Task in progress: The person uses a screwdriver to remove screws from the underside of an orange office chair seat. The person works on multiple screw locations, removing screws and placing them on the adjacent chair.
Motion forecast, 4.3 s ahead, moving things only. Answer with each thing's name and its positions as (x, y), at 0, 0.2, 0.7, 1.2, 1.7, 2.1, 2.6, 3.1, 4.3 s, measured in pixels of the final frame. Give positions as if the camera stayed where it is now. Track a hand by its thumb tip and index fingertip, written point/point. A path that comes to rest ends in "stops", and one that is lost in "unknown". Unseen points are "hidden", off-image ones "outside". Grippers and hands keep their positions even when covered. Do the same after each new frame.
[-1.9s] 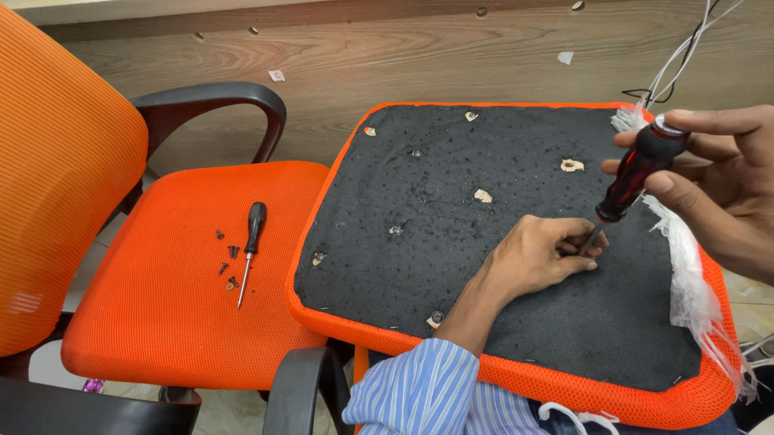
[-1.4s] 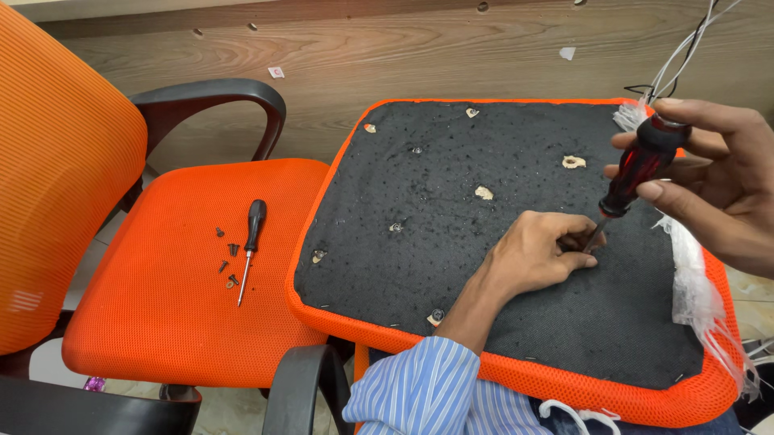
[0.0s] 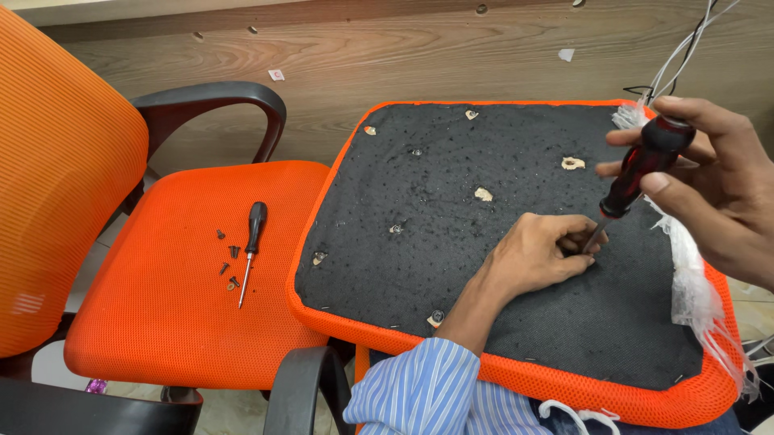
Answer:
right hand: (652, 183)/(658, 112) (627, 187)/(674, 108) (622, 183)/(683, 93) (630, 190)/(671, 110) (636, 185)/(677, 100) (644, 179)/(673, 94) (633, 182)/(686, 97) (637, 183)/(690, 98) (646, 177)/(683, 96)

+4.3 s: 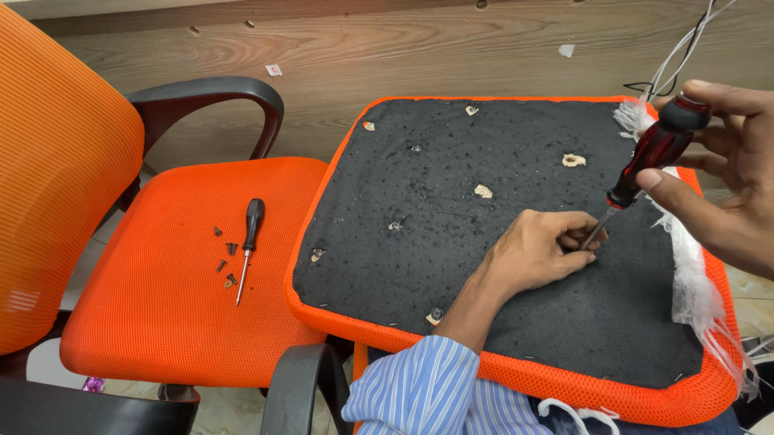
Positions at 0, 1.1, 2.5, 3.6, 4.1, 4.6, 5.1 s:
right hand: (652, 176)/(692, 94) (638, 187)/(679, 88) (638, 178)/(686, 87) (638, 180)/(698, 96) (647, 180)/(677, 95) (645, 177)/(672, 94) (659, 167)/(687, 83)

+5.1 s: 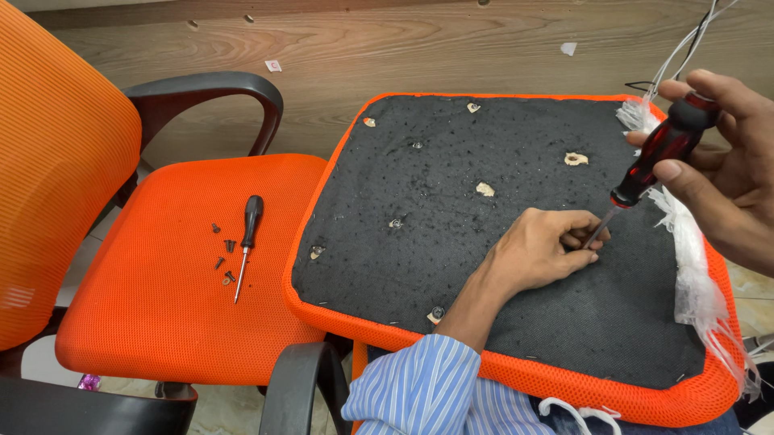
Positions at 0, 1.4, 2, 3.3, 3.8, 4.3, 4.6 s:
right hand: (663, 168)/(693, 83) (652, 183)/(697, 97) (656, 182)/(688, 106) (678, 164)/(685, 99) (673, 179)/(703, 103) (634, 191)/(681, 98) (653, 184)/(677, 99)

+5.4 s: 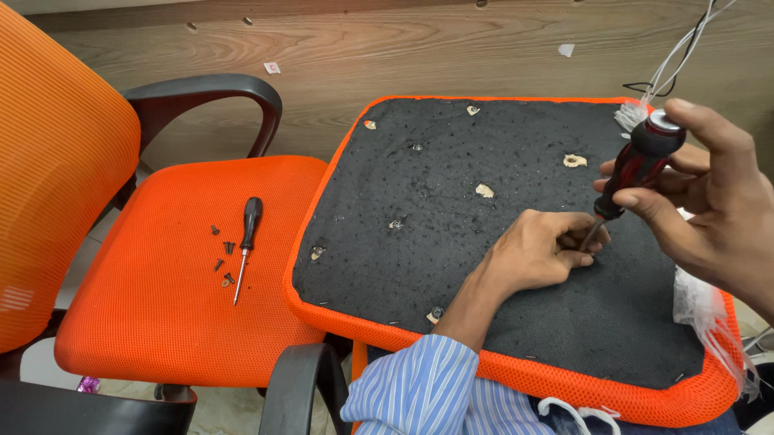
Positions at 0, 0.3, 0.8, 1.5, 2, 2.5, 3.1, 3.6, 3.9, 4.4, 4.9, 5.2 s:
red and black screwdriver: (625, 181) (625, 174) (638, 176) (643, 173) (645, 173) (641, 173) (644, 172) (643, 169) (635, 175) (638, 170) (639, 174) (647, 171)
right hand: (628, 189)/(666, 108) (651, 183)/(675, 105) (641, 184)/(681, 102) (644, 183)/(686, 97) (647, 178)/(696, 90) (645, 176)/(690, 88) (667, 165)/(699, 92) (670, 171)/(707, 93) (649, 179)/(686, 95) (668, 173)/(686, 95) (644, 179)/(686, 91) (653, 180)/(693, 93)

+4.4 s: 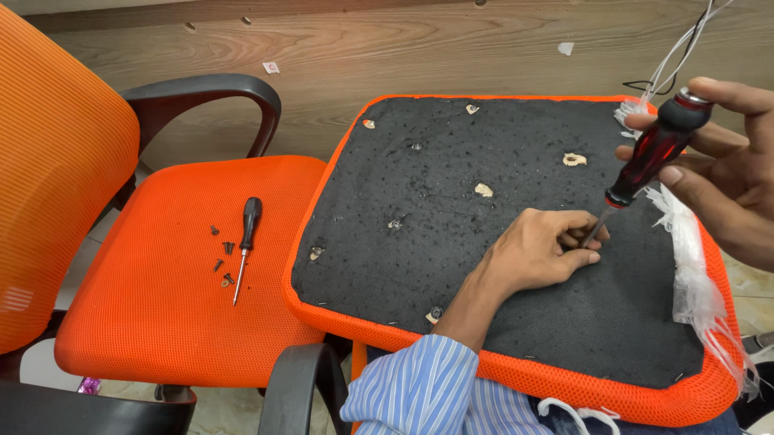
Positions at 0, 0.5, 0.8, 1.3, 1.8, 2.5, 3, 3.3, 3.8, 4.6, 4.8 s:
right hand: (670, 171)/(688, 92) (646, 177)/(688, 88) (655, 178)/(695, 89) (647, 183)/(682, 86) (646, 183)/(683, 101) (661, 174)/(688, 93) (650, 184)/(688, 90) (638, 190)/(684, 100) (680, 164)/(691, 95) (650, 180)/(693, 100) (679, 171)/(692, 98)

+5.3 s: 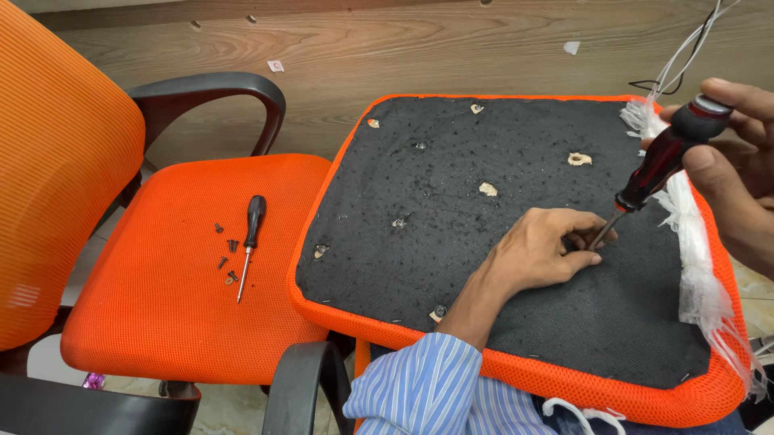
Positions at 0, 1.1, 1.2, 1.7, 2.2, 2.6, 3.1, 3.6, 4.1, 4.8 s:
right hand: (685, 155)/(711, 91) (670, 169)/(705, 95) (673, 167)/(695, 93) (652, 185)/(689, 87) (653, 188)/(691, 92) (657, 189)/(680, 97) (666, 180)/(692, 92) (669, 176)/(698, 90) (680, 170)/(702, 87) (657, 181)/(701, 92)

